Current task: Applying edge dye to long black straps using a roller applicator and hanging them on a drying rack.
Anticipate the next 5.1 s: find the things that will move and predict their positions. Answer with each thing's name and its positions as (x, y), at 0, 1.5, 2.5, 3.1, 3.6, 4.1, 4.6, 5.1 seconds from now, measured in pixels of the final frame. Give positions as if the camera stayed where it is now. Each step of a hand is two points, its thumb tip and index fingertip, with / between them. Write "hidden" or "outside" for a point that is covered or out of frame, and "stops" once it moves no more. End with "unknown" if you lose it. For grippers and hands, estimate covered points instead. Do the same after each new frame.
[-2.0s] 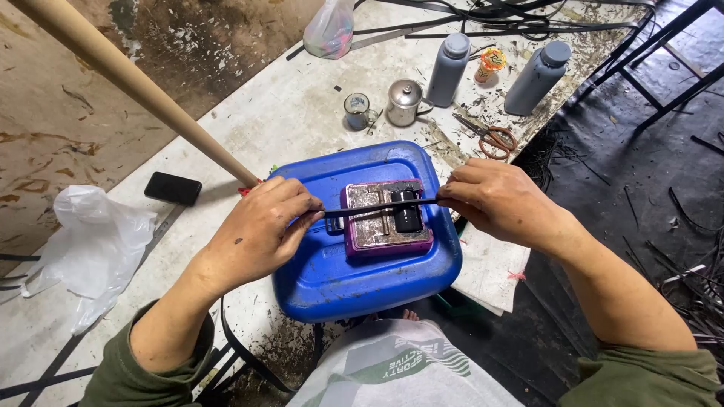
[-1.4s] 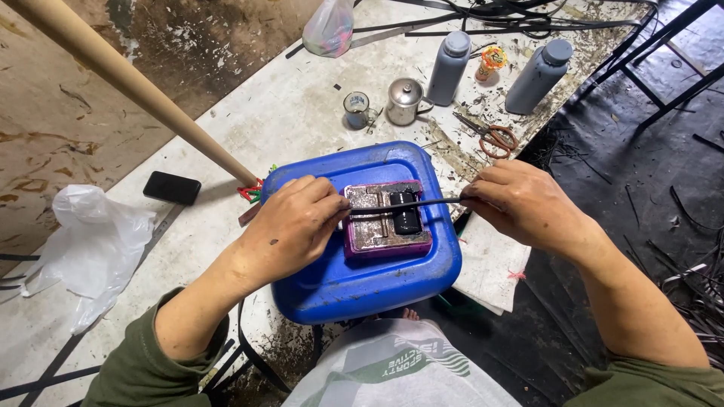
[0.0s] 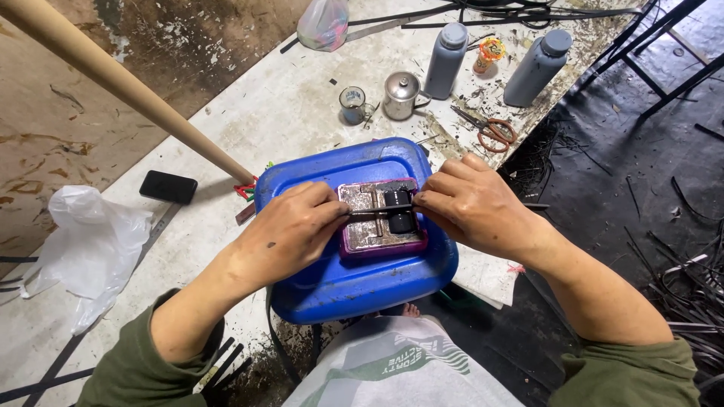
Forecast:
long black strap: (380, 210) (374, 211) (405, 210) (382, 215) (388, 214) (417, 209) (407, 209) (380, 217)
left hand: (343, 219)/(342, 218) (336, 217)/(339, 216) (376, 220)/(374, 220) (354, 225)/(355, 220) (346, 221)/(352, 222) (380, 215)/(378, 217) (398, 216)/(394, 215) (336, 226)/(339, 226)
right hand: (415, 204)/(426, 204) (409, 203)/(415, 204) (431, 204)/(435, 204) (405, 207)/(415, 209) (420, 207)/(429, 208) (451, 207)/(457, 205) (414, 207)/(420, 207) (415, 207)/(424, 208)

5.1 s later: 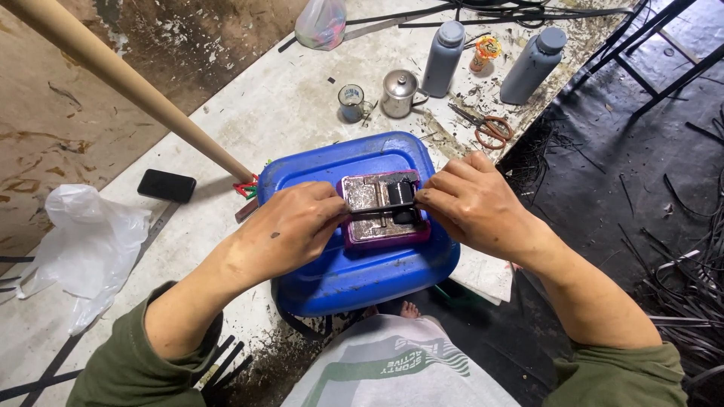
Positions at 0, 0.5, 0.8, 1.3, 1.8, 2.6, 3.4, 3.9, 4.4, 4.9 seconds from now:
long black strap: (382, 209) (417, 204) (428, 203) (412, 201) (389, 208) (432, 203) (388, 206) (406, 202) (422, 200) (424, 199)
left hand: (339, 218)/(342, 219) (377, 206)/(375, 211) (391, 206)/(388, 211) (404, 208)/(397, 210) (352, 214)/(350, 215) (394, 205)/(391, 210) (357, 216)/(354, 213) (369, 205)/(365, 207) (388, 200)/(382, 204) (390, 202)/(382, 204)
right hand: (417, 199)/(426, 200) (451, 200)/(454, 198) (466, 199)/(468, 198) (420, 198)/(426, 200) (424, 200)/(431, 199) (470, 197)/(473, 197) (415, 198)/(424, 199) (439, 197)/(442, 197) (456, 196)/(458, 197) (460, 195)/(461, 195)

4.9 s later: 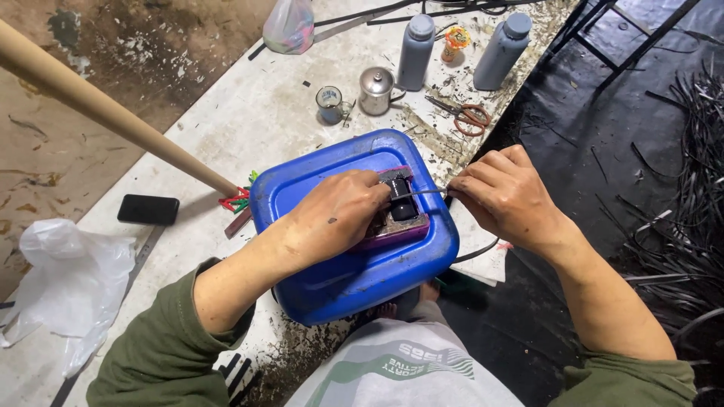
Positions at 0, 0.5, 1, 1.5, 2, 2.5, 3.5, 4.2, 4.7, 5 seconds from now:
long black strap: (420, 193) (421, 189) (419, 191) (420, 191) (420, 192) (420, 191) (414, 191) (426, 185) (403, 193) (383, 200)
left hand: (387, 200)/(379, 203) (388, 197)/(381, 201) (387, 197)/(381, 201) (387, 197)/(380, 200) (383, 196)/(380, 200) (385, 197)/(383, 197) (369, 194)/(371, 197) (389, 189)/(386, 193) (393, 193)/(389, 196) (357, 210)/(355, 206)
right hand: (453, 186)/(455, 186) (453, 183)/(455, 182) (452, 186)/(455, 183) (453, 188)/(455, 186) (454, 189)/(455, 187) (453, 186)/(454, 183) (453, 187)/(458, 184) (464, 194)/(468, 183) (408, 187)/(416, 185) (404, 187)/(415, 187)

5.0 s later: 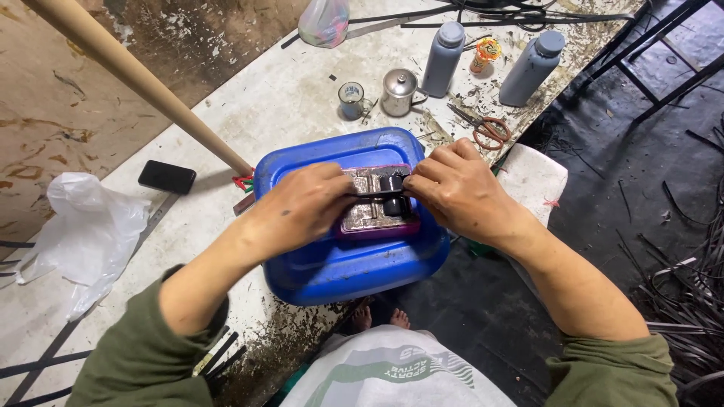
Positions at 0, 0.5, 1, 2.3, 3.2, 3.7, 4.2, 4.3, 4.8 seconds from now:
long black strap: (380, 194) (395, 192) (428, 192) (371, 195) (415, 186) (367, 185) (370, 186) (376, 185) (411, 183)
left hand: (354, 200)/(352, 196) (354, 194)/(351, 196) (392, 186)/(384, 190) (337, 198)/(333, 197) (376, 181)/(373, 185) (332, 184)/(325, 183) (340, 188)/(330, 187) (345, 187)/(335, 187) (379, 181)/(372, 184)
right hand: (402, 184)/(414, 186) (427, 185)/(439, 187) (463, 191)/(469, 190) (400, 185)/(414, 186) (449, 181)/(459, 182) (394, 176)/(413, 178) (398, 177)/(417, 178) (403, 177)/(421, 179) (441, 177)/(453, 179)

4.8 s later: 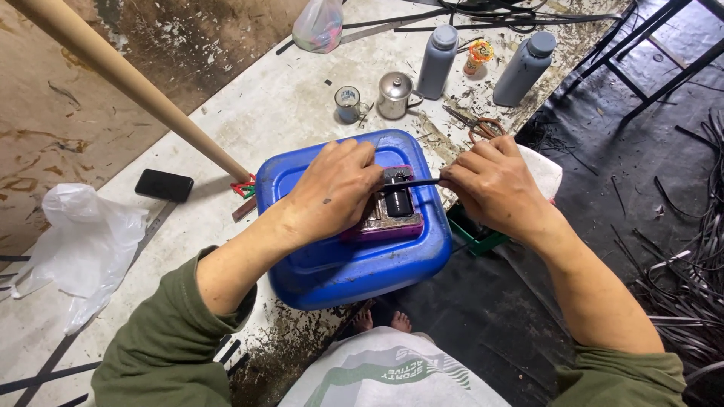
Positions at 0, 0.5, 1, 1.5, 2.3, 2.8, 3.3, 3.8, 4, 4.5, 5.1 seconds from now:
long black strap: (411, 183) (431, 184) (402, 182) (370, 190) (414, 185) (422, 184) (394, 189) (363, 197) stops
left hand: (379, 182)/(372, 185) (398, 179)/(389, 186) (394, 182)/(391, 185) (332, 194)/(326, 189) (379, 188)/(376, 188) (395, 186)/(397, 187) (386, 186)/(382, 176) (321, 194)/(324, 183) (316, 200)/(314, 197) (348, 230)/(334, 193) (321, 198)/(316, 198)
right hand: (440, 177)/(452, 179) (459, 187)/(470, 184) (408, 181)/(418, 183) (403, 180)/(416, 183) (448, 183)/(456, 184) (437, 186)/(442, 184) (412, 179)/(420, 185) (411, 178)/(421, 184) (412, 178)/(420, 184) (412, 176)/(418, 181) (404, 179)/(414, 183)

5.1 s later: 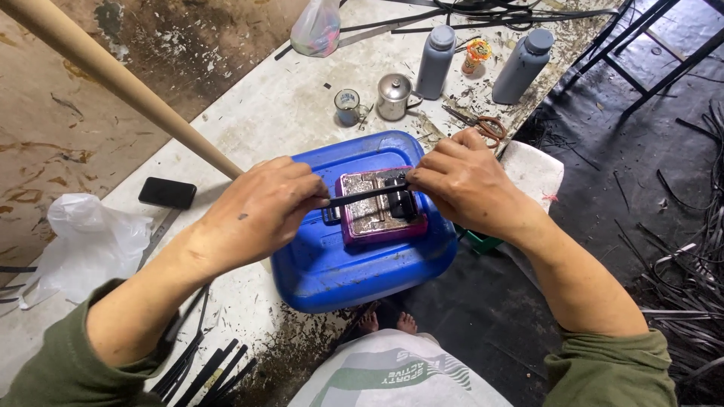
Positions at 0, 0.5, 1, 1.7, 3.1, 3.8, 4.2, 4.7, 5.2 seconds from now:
long black strap: (369, 194) (361, 200) (381, 194) (425, 188) (380, 195) (422, 191) (419, 190) (403, 189) (393, 192)
left hand: (326, 200)/(321, 201) (322, 207)/(313, 208) (346, 199)/(333, 198) (391, 188)/(379, 189) (340, 199)/(336, 197) (385, 192)/(382, 192) (397, 188)/(391, 190) (400, 192)/(393, 192) (356, 197)/(354, 199)
right hand: (408, 180)/(418, 183) (397, 186)/(412, 185) (420, 183)/(432, 183) (462, 185)/(469, 183) (414, 184)/(425, 188) (458, 186)/(465, 186) (435, 192)/(441, 185) (410, 188)/(421, 188) (421, 188)/(431, 187)

